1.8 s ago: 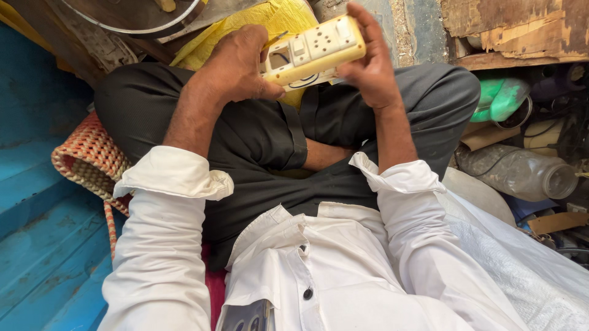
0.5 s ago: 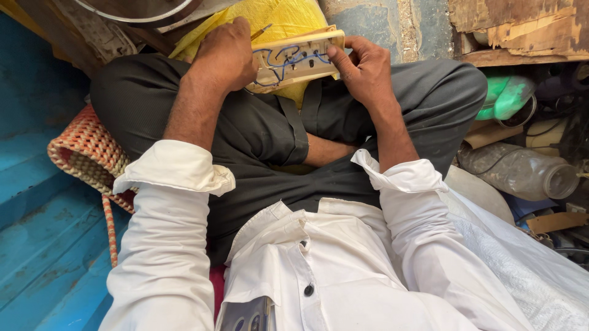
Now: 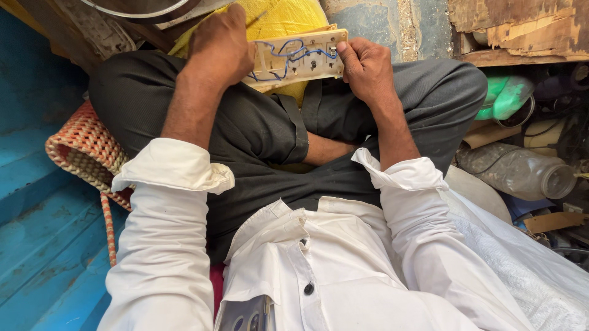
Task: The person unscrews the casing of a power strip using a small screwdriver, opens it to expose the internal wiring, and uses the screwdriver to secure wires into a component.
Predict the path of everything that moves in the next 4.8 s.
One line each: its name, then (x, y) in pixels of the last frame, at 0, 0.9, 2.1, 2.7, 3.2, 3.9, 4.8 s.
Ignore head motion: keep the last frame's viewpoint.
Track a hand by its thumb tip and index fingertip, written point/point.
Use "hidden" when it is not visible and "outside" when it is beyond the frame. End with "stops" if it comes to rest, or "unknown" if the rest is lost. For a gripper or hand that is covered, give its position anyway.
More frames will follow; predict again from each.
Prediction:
cream power strip panel with blue wires: (290, 60) (296, 54) (332, 60) (334, 61) (339, 61) (345, 58) (385, 43)
small yellow screwdriver: (253, 21) hidden (291, 28) (328, 70) (317, 32) (310, 58) (300, 34)
left hand: (248, 45)/(232, 21) (245, 36)/(225, 8) (311, 55)/(300, 42) (328, 73)/(326, 50) (334, 48)/(325, 48) (320, 77)/(327, 69) (316, 52)/(317, 45)
right hand: (340, 41)/(340, 58) (367, 29)/(347, 35) (371, 34)/(325, 27) (370, 33)/(324, 35) (385, 29)/(329, 34) (390, 27)/(335, 26) (398, 47)/(358, 27)

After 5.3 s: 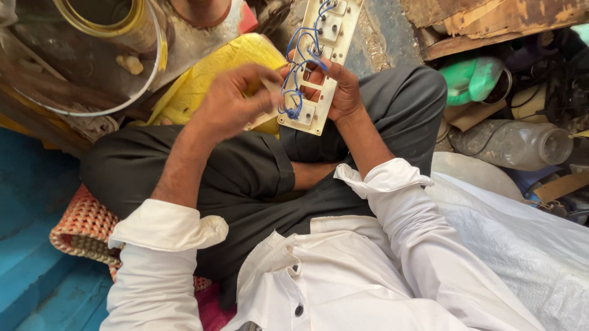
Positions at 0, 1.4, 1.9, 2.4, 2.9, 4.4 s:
cream power strip panel with blue wires: (320, 64) (288, 79) (281, 83) (294, 81) (306, 75) (284, 64)
small yellow screwdriver: hidden (242, 60) (235, 54) (247, 67) (280, 109) (251, 59)
left hand: (278, 100)/(278, 87) (261, 66)/(250, 62) (248, 55)/(241, 64) (263, 71)/(254, 66) (283, 125)/(288, 105) (252, 69)/(247, 80)
right hand: (328, 63)/(293, 55) (313, 73)/(272, 77) (306, 74)/(266, 80) (325, 48)/(276, 62) (343, 39)/(288, 50) (285, 103)/(282, 94)

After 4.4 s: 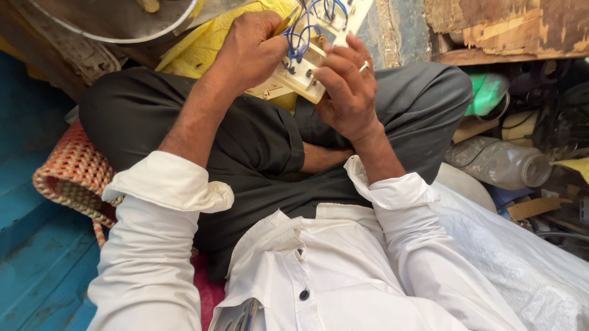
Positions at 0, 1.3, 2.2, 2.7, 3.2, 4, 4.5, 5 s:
cream power strip panel with blue wires: (322, 37) (351, 50) (345, 57) (343, 56) (344, 55) (342, 53) (345, 57) (344, 58)
small yellow screwdriver: (284, 23) (339, 23) (333, 31) (331, 35) (333, 36) (337, 37) (337, 32) (337, 26)
left hand: (283, 35)/(275, 46) (339, 37)/(335, 25) (334, 37)/(323, 31) (331, 40)/(322, 35) (332, 42)/(319, 40) (335, 39)/(331, 34) (327, 42)/(329, 38) (327, 42)/(322, 41)
right hand: (314, 80)/(316, 69) (375, 19)/(379, 5) (372, 23)/(369, 13) (369, 25)/(365, 17) (377, 23)/(374, 15) (369, 36)/(364, 23) (372, 27)/(371, 31) (375, 24)/(374, 27)

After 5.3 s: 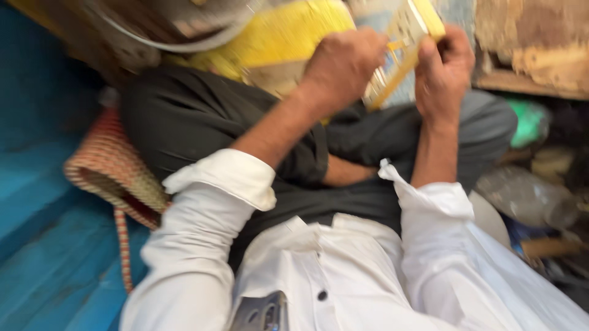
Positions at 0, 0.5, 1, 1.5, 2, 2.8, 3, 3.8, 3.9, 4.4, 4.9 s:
cream power strip panel with blue wires: (405, 51) (440, 48) (387, 55) (382, 73) (372, 67) (370, 72) (377, 69) (379, 65) (380, 70) stops
small yellow screwdriver: (392, 47) (418, 61) (358, 77) (363, 81) (370, 71) (373, 75) (369, 68) (376, 68) (388, 69) (371, 67) (377, 72)
left hand: (381, 60)/(376, 53) (395, 85)/(394, 63) (346, 95)/(352, 71) (354, 95)/(355, 75) (353, 81)/(360, 67) (370, 90)/(359, 67) (358, 84)/(348, 72) (373, 81)/(348, 76) (383, 78)/(358, 72) (373, 80)/(351, 73) (389, 79)/(367, 60)
right hand: (427, 44)/(432, 34) (471, 76)/(495, 54) (397, 77)/(399, 68) (391, 88)/(405, 76) (393, 69)/(404, 52) (384, 71)/(395, 59) (388, 70)/(400, 58) (392, 67)/(407, 59) (390, 71)/(403, 63) (392, 76)/(406, 62) (396, 76)/(406, 62)

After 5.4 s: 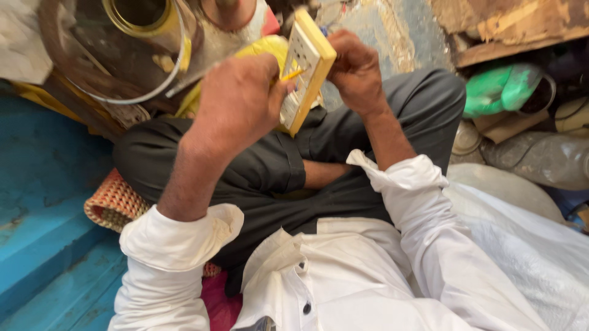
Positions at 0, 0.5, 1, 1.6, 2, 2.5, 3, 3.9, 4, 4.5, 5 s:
cream power strip panel with blue wires: (306, 72) (305, 82) stops
small yellow screwdriver: (289, 76) (282, 84) (278, 92) (275, 91) (277, 87) (275, 92) (288, 86) (282, 90) (287, 88) (279, 91) (289, 88)
left hand: (293, 83)/(273, 78) (291, 92)/(277, 83) (290, 96)/(270, 83) (286, 93)/(266, 86) (288, 93)/(268, 85) (287, 97)/(268, 84) (285, 89)/(276, 85) (283, 93)/(271, 88) (283, 91)/(273, 87) (284, 98)/(270, 91) (289, 95)/(271, 88)
right hand: (318, 74)/(321, 59) (320, 79)/(323, 64) (318, 80)/(320, 68) stops

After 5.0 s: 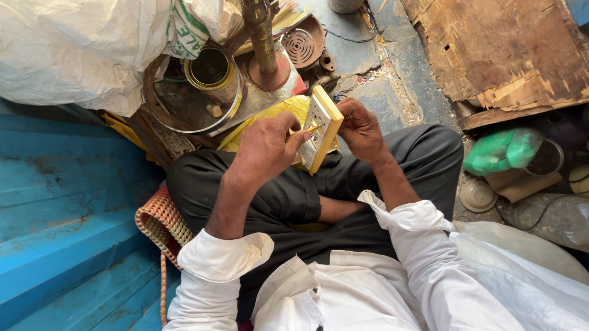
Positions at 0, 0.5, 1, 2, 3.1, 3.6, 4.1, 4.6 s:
cream power strip panel with blue wires: (320, 129) (318, 129) (316, 129) (322, 128) (323, 117) (320, 117) (320, 122) (313, 125)
small yellow screwdriver: (308, 131) (294, 132) (295, 133) (299, 126) (306, 113) (318, 123) (323, 125) (328, 128)
left hand: (308, 136)/(294, 130) (302, 138)/(287, 127) (301, 140)/(291, 130) (303, 134)/(295, 120) (302, 126)/(295, 117) (336, 133)/(311, 118) (333, 139)/(322, 127) (334, 150)/(320, 123)
right hand: (332, 128)/(333, 119) (334, 128)/(332, 118) (335, 130)/(329, 121) (346, 117)/(340, 113) (358, 113)/(348, 108) (362, 110)/(355, 105) (358, 109)/(340, 109) (374, 103)/(343, 108)

